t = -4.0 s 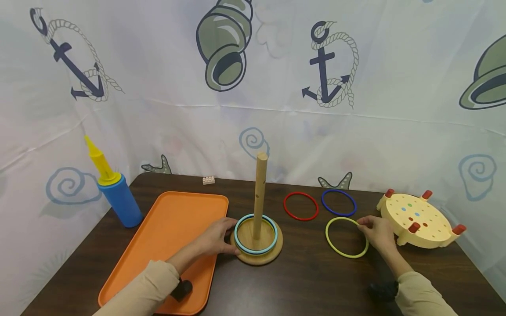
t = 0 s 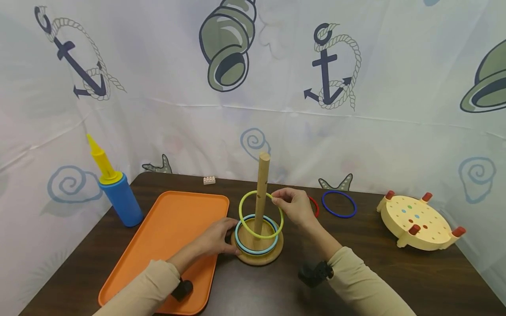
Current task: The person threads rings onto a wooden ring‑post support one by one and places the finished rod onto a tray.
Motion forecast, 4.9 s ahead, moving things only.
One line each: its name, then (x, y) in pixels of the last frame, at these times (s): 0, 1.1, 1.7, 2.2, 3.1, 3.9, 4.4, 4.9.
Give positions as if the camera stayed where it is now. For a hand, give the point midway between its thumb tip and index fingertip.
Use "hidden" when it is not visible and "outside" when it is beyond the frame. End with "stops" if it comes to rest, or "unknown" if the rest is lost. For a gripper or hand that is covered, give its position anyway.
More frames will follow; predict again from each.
yellow-green ring: (261, 214) (256, 232) stops
right hand: (266, 198) (262, 215) (260, 215) (261, 216) (277, 206) (302, 194) stops

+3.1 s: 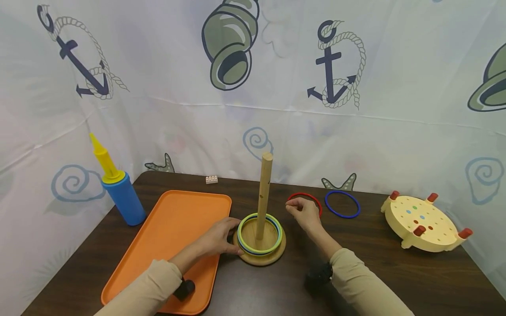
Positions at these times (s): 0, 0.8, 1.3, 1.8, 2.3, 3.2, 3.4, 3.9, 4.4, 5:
red ring: (304, 206) (304, 206) (304, 206) (304, 206) (305, 207) (301, 209) (301, 209) (301, 209) (301, 203) (301, 188)
right hand: (280, 206) (305, 193) (304, 191) (302, 191) (302, 194) (303, 198) (303, 198) (304, 197) (306, 191) (305, 175)

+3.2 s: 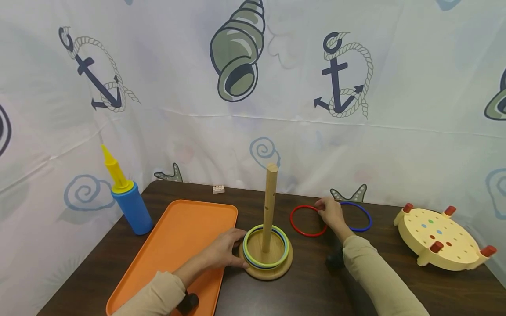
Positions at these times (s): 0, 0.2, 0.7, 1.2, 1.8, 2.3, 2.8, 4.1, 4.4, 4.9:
red ring: (308, 221) (308, 221) (308, 221) (308, 215) (307, 200) (300, 189) (287, 184) (268, 238) (268, 241) (267, 243)
right hand: (311, 209) (311, 209) (312, 208) (313, 203) (312, 186) (304, 172) (293, 167) (270, 218) (270, 222) (269, 223)

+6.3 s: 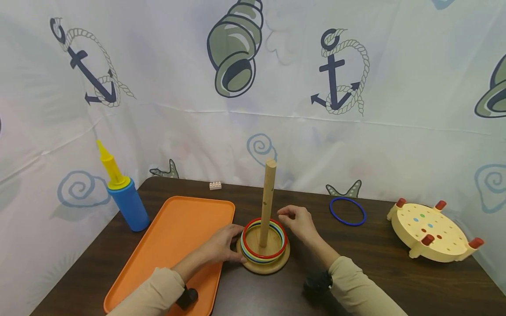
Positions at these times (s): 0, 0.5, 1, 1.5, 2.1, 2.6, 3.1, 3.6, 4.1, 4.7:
dark blue ring: (348, 212) (348, 212) (348, 212) (348, 211) (349, 212) (349, 212) (349, 213) (347, 214) (342, 212) (327, 197)
right hand: (272, 215) (305, 205) (350, 206) (359, 211) (358, 212) (359, 213) (361, 213) (357, 212) (350, 208) (334, 192)

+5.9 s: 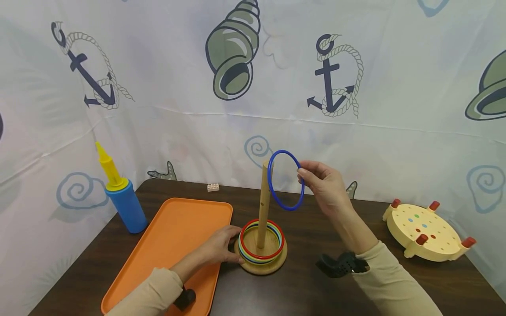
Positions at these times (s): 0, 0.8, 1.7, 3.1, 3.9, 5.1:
dark blue ring: (286, 180) (268, 201) (267, 222) (262, 235) stops
left hand: (240, 246) (239, 246) (239, 247) (239, 246) (238, 246) (224, 235)
right hand: (293, 168) (275, 186) (272, 207) (266, 218) (266, 220) (256, 221)

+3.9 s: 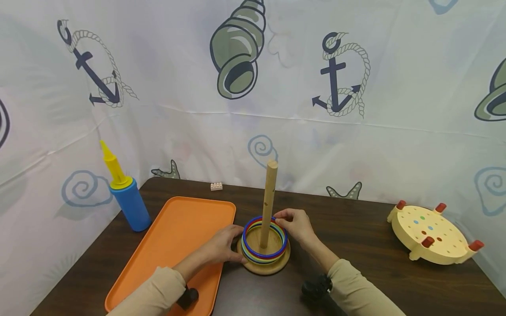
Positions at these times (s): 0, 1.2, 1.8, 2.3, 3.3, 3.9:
yellow-green ring: (264, 241) (264, 241) (263, 242) (269, 243) (286, 232) (293, 234)
red ring: (265, 239) (265, 239) (264, 239) (271, 241) (288, 229) (295, 232)
dark blue ring: (265, 237) (265, 237) (264, 237) (272, 239) (289, 226) (296, 229)
wooden ring post with round base: (266, 229) (265, 229) (266, 229) (273, 230) (292, 217) (299, 219)
orange tray: (176, 253) (176, 253) (176, 253) (176, 254) (228, 252) (285, 253)
left hand: (241, 245) (227, 234) (164, 230) (141, 238) (188, 241) (241, 239)
right hand: (269, 219) (259, 221) (256, 222) (264, 222) (283, 210) (290, 211)

